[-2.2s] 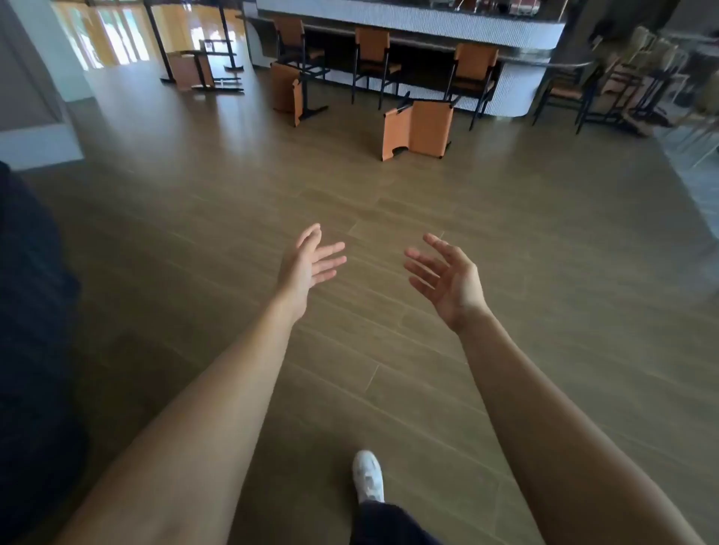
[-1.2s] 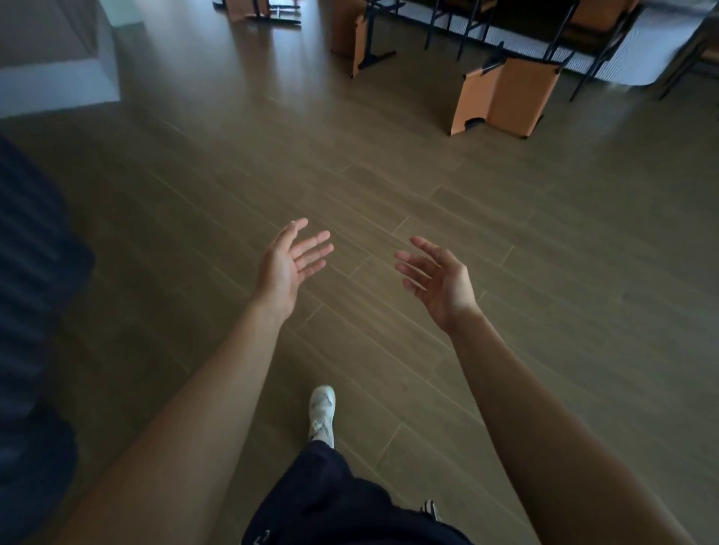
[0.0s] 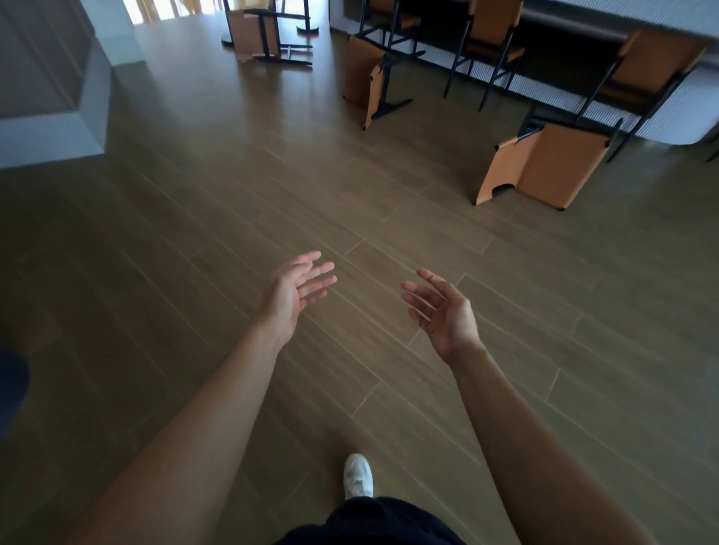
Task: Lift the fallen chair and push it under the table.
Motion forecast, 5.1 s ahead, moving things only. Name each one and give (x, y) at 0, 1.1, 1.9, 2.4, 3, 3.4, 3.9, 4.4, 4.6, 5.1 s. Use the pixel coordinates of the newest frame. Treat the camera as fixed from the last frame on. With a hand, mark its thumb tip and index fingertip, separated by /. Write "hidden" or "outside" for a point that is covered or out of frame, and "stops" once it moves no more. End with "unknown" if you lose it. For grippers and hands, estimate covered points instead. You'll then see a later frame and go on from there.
left hand: (307, 265)/(320, 254) (369, 106)/(379, 103) (461, 72)/(469, 71) (495, 65)/(502, 63) (516, 57)/(522, 58) (533, 64)/(539, 65) (535, 85)/(541, 85) (520, 122)/(522, 124) (515, 134)/(514, 133) (507, 149)/(504, 143)
right hand: (431, 278)/(416, 271) (435, 126)/(429, 123) (510, 95)/(505, 93) (530, 88)/(526, 87) (544, 77)/(542, 76) (559, 85)/(556, 84) (555, 102)/(553, 101) (527, 143)/(526, 142) (515, 153)/(513, 152) (495, 166)/(491, 170)

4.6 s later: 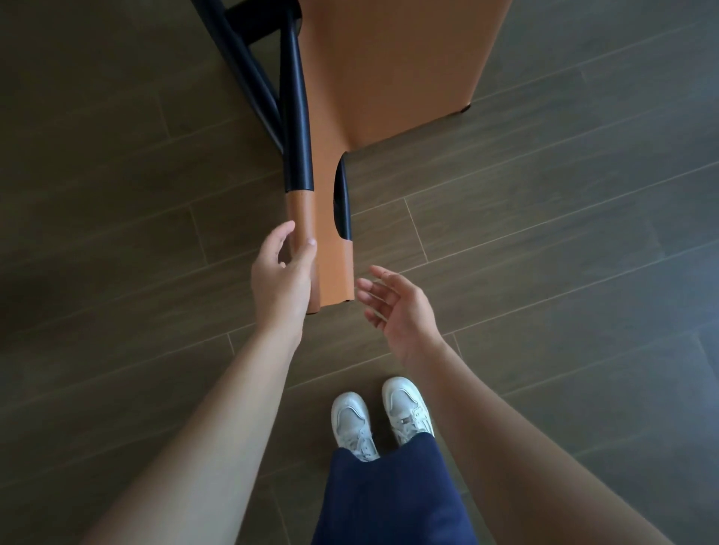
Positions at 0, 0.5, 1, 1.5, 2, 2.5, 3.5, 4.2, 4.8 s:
orange leather chair with black frame: (354, 90) (354, 90) (350, 72) outside outside outside outside outside outside
left hand: (309, 236)/(294, 216) (323, 254)/(291, 236) (310, 227)/(288, 211) (266, 34)/(236, 9) outside unknown
right hand: (380, 278)/(366, 271) (336, 291)/(334, 295) (323, 265)/(327, 271) (303, 161)/(310, 164) outside outside outside outside outside

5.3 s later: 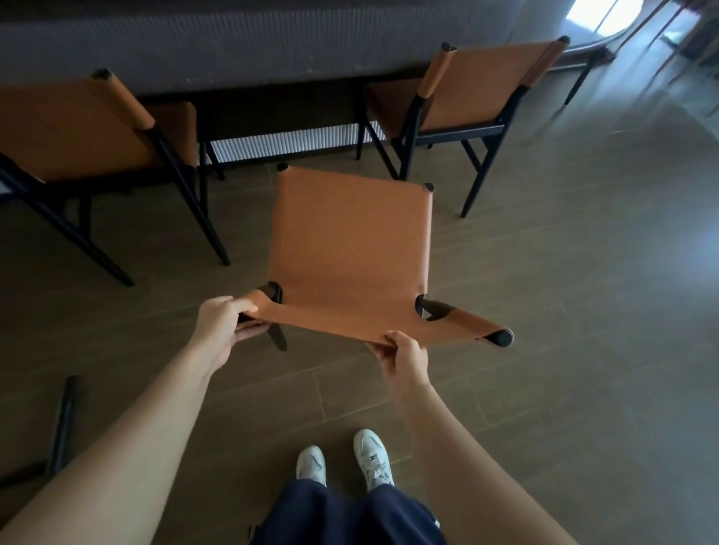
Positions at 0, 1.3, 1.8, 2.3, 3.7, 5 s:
orange leather chair with black frame: (351, 264) (315, 248) (315, 247) (314, 247) (325, 193) (303, 83)
left hand: (254, 310)/(254, 306) (229, 260)/(232, 256) (231, 259)/(232, 256) (230, 244)/(226, 252) (280, 156)/(282, 161) (258, 6)/(258, 3)
right hand: (383, 338)/(396, 326) (349, 264)/(358, 254) (348, 263)/(359, 252) (378, 234)/(377, 255) (358, 152)/(356, 148) (328, 5)/(332, 3)

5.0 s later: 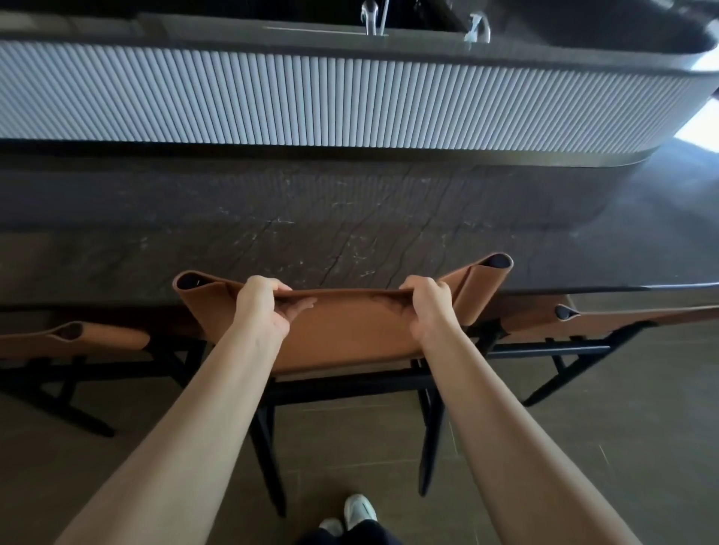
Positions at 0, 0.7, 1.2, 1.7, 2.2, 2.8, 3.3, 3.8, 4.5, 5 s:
orange leather chair with black frame: (346, 331) (342, 340) (343, 358) (341, 359) (341, 358) (338, 349) (338, 349) (338, 349) (338, 349) hidden
left hand: (293, 292)/(294, 284) (305, 332)/(299, 319) (307, 363)/(302, 354) (307, 375)/(301, 364) (305, 383)/(301, 374) (295, 419)/(297, 401) outside outside unknown
right hand: (398, 289)/(404, 281) (392, 328)/(403, 322) (390, 363)/(392, 352) (391, 374)/(394, 361) (400, 385)/(401, 371) (406, 414)/(401, 399) (408, 506)/(390, 472) outside unknown

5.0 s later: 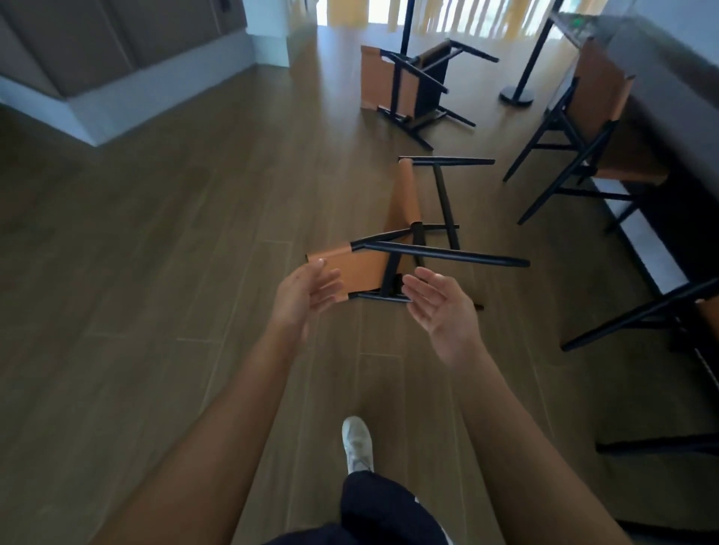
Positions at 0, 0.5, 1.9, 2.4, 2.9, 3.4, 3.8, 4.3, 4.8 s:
orange leather chair with black frame: (402, 238) (402, 238) (402, 238) (407, 222) (415, 204) (439, 192) (463, 182) (483, 177) (490, 177)
left hand: (320, 264)/(328, 263) (304, 206)/(310, 206) (299, 255)/(309, 257) (310, 258)/(317, 253) (319, 239)/(325, 237) (351, 190)/(354, 199) (399, 155)/(397, 160) (460, 108)/(444, 115) (507, 92)/(484, 86)
right hand: (430, 278)/(413, 271) (374, 200)/(363, 201) (309, 256)/(303, 252) (310, 253)/(308, 253) (329, 212)/(321, 213) (375, 168)/(368, 164) (431, 132)/(428, 126) (501, 111)/(499, 101) (538, 114)/(539, 101)

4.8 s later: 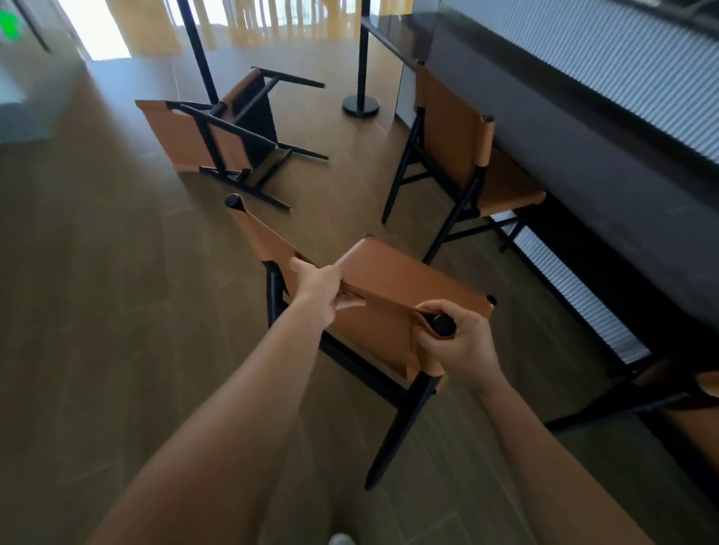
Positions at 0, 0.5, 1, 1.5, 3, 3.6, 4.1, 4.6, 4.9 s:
orange leather chair with black frame: (371, 315) (384, 323) (393, 335) (416, 352) (366, 357) (382, 326) (417, 281) (431, 252) (453, 238)
left hand: (344, 278)/(299, 257) (369, 285)/(321, 264) (372, 298)/(357, 295) (384, 334)/(353, 312) (305, 336)/(306, 344) (345, 298)/(343, 299) (386, 229)/(389, 233) (416, 189)/(418, 190) (448, 164)/(448, 175)
right hand: (416, 329)/(410, 313) (440, 343)/(438, 327) (456, 382)/(459, 371) (474, 422)/(476, 409) (410, 404)/(401, 409) (427, 377)/(439, 366) (475, 289)/(484, 288) (508, 237)/(513, 238) (536, 219)/(539, 225)

